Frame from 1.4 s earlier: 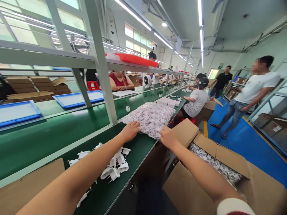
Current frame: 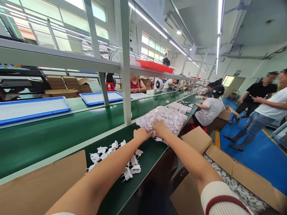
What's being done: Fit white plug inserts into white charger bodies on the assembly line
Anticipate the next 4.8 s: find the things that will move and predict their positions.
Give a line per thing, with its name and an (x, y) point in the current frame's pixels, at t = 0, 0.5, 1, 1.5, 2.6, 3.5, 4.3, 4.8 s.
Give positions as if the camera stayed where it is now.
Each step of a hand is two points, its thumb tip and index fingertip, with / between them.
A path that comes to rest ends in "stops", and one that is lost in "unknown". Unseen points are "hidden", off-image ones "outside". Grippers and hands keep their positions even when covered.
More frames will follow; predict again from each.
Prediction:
white charger body: (118, 117) (118, 117) (118, 117) (118, 117) (118, 117) (118, 117) (42, 141) outside
left hand: (152, 132)/(146, 136) (151, 129)/(150, 133) (149, 134)/(149, 138) (145, 136)/(144, 142) (49, 189)/(58, 169) outside/(44, 205) (74, 137)/(60, 138) (24, 196)/(34, 189)
right hand: (155, 131)/(153, 130) (151, 125)/(150, 126) (150, 126)/(149, 129) (152, 115)/(149, 113) (154, 159)/(151, 155) (62, 182)/(70, 173) outside outside

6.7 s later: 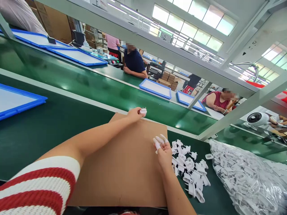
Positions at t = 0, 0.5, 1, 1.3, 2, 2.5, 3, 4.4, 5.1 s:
white charger body: (143, 113) (131, 106) stops
white two-pin plug insert: (143, 110) (131, 103) stops
left hand: (145, 115)/(143, 112) (153, 125)/(151, 124) (158, 152)/(157, 148) (156, 154)/(157, 142) (157, 155)/(160, 152) (160, 169)/(162, 160) (155, 152)/(157, 150) (152, 154)/(157, 148) (150, 146)/(143, 144)
right hand: (156, 142)/(161, 135) (160, 142)/(164, 131) (161, 142)/(160, 131) (164, 141)/(159, 131) (155, 147)/(161, 132) (165, 142)/(154, 133) (175, 143)/(149, 150) (171, 141)/(152, 133) (166, 146)/(149, 136)

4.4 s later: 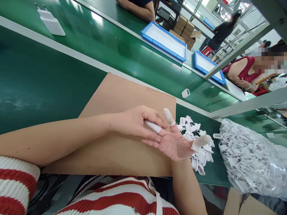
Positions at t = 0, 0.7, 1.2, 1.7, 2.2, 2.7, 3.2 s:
white charger body: (186, 93) (186, 93) (186, 93) (186, 93) (186, 93) (161, 77) (156, 128)
left hand: (159, 137)/(167, 129) (159, 129)/(148, 124) unknown
right hand: (193, 127)/(160, 108) (184, 133)/(156, 110) (194, 133)/(166, 106) (183, 129)/(148, 115) (158, 132)/(153, 119) (173, 124)/(172, 115) (181, 122)/(179, 114)

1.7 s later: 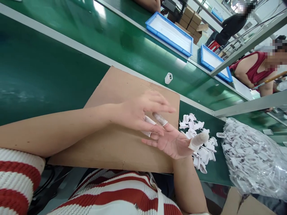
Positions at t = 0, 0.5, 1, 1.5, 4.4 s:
white charger body: (169, 78) (169, 78) (164, 72) (160, 125) outside
white two-pin plug insert: hidden hidden hidden (187, 118) outside
left hand: (164, 130)/(166, 121) (168, 98)/(166, 91) (168, 75)/(165, 69) (162, 127)/(167, 117) (160, 133)/(161, 124)
right hand: (189, 127)/(152, 111) (162, 128)/(157, 115) (177, 121)/(176, 112) (185, 119)/(184, 111) unknown

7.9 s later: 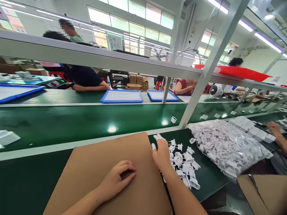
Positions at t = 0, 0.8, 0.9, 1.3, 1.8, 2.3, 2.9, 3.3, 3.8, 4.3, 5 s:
white charger body: (174, 120) (174, 120) (174, 120) (174, 120) (174, 120) (174, 120) (144, 122) (132, 144) (122, 176) (121, 176) (119, 178)
white two-pin plug insert: hidden (136, 156) (129, 163) (129, 166) (131, 165) (134, 175) (139, 157) (139, 156) (116, 178) (113, 178) (114, 178)
left hand: (134, 173)/(136, 172) (130, 169)/(131, 153) (129, 167)/(131, 154) (131, 167)/(133, 166) (131, 166)/(131, 169) (128, 157)/(128, 156) (149, 123)/(144, 122) (137, 145)/(139, 142) (132, 178)/(131, 174) stops
right hand: (154, 146)/(153, 139) (145, 155)/(142, 155) (141, 159)/(137, 160) (134, 163)/(132, 164) (135, 168)/(129, 160) (137, 172)/(135, 170) (137, 156)/(138, 152) (143, 151)/(144, 147) (137, 170)/(131, 175) (137, 169)/(127, 170) (137, 171)/(130, 176)

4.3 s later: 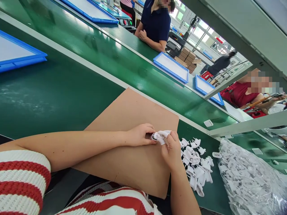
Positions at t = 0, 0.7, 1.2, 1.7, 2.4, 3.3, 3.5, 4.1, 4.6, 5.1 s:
white charger body: (155, 137) (155, 138) (154, 136) (154, 136) (171, 147) (162, 89) (158, 87) (148, 82) stops
white two-pin plug insert: (159, 137) (159, 137) (158, 137) (158, 135) (169, 142) (163, 85) (160, 84) (150, 78) stops
white charger body: (208, 123) (208, 123) (208, 123) (208, 123) (208, 123) (208, 123) (208, 123) (190, 120) (170, 137) (159, 133)
white two-pin plug insert: hidden hidden hidden hidden hidden (190, 137) (178, 137) (172, 135) (165, 139) (160, 133)
left hand: (157, 143)/(156, 140) (157, 144)/(156, 140) (157, 144)/(156, 140) (156, 143)/(155, 141) (154, 141)/(165, 136) (158, 90)/(155, 85) (164, 93)/(164, 79) (171, 116)/(171, 112) (160, 138)/(160, 133) (160, 138)/(158, 135)
right hand: (164, 140)/(158, 135) (164, 141)/(158, 141) (163, 140)/(158, 140) (163, 142)/(160, 143) (158, 137)/(159, 136) (190, 142)/(187, 135) (179, 138)/(180, 132) (170, 136)/(176, 131) (165, 139)/(163, 139) (164, 136)/(159, 132)

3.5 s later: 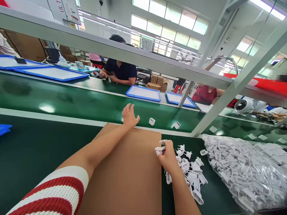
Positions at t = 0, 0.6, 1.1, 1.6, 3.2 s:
white charger body: (128, 115) (116, 115) stops
white two-pin plug insert: (128, 112) (116, 112) stops
white charger body: (152, 121) (146, 132) (129, 154) (122, 154) (128, 115)
white two-pin plug insert: (160, 150) (152, 151) (147, 158) (140, 154) (128, 112)
left hand: (138, 117)/(133, 106) (148, 134)/(148, 131) (141, 159)/(141, 155) (141, 159)/(140, 157) (132, 116)/(126, 110)
right hand: (160, 151)/(159, 145) (150, 153)/(154, 146) (147, 158)/(145, 159) (144, 156)/(139, 154) (170, 159)/(164, 155)

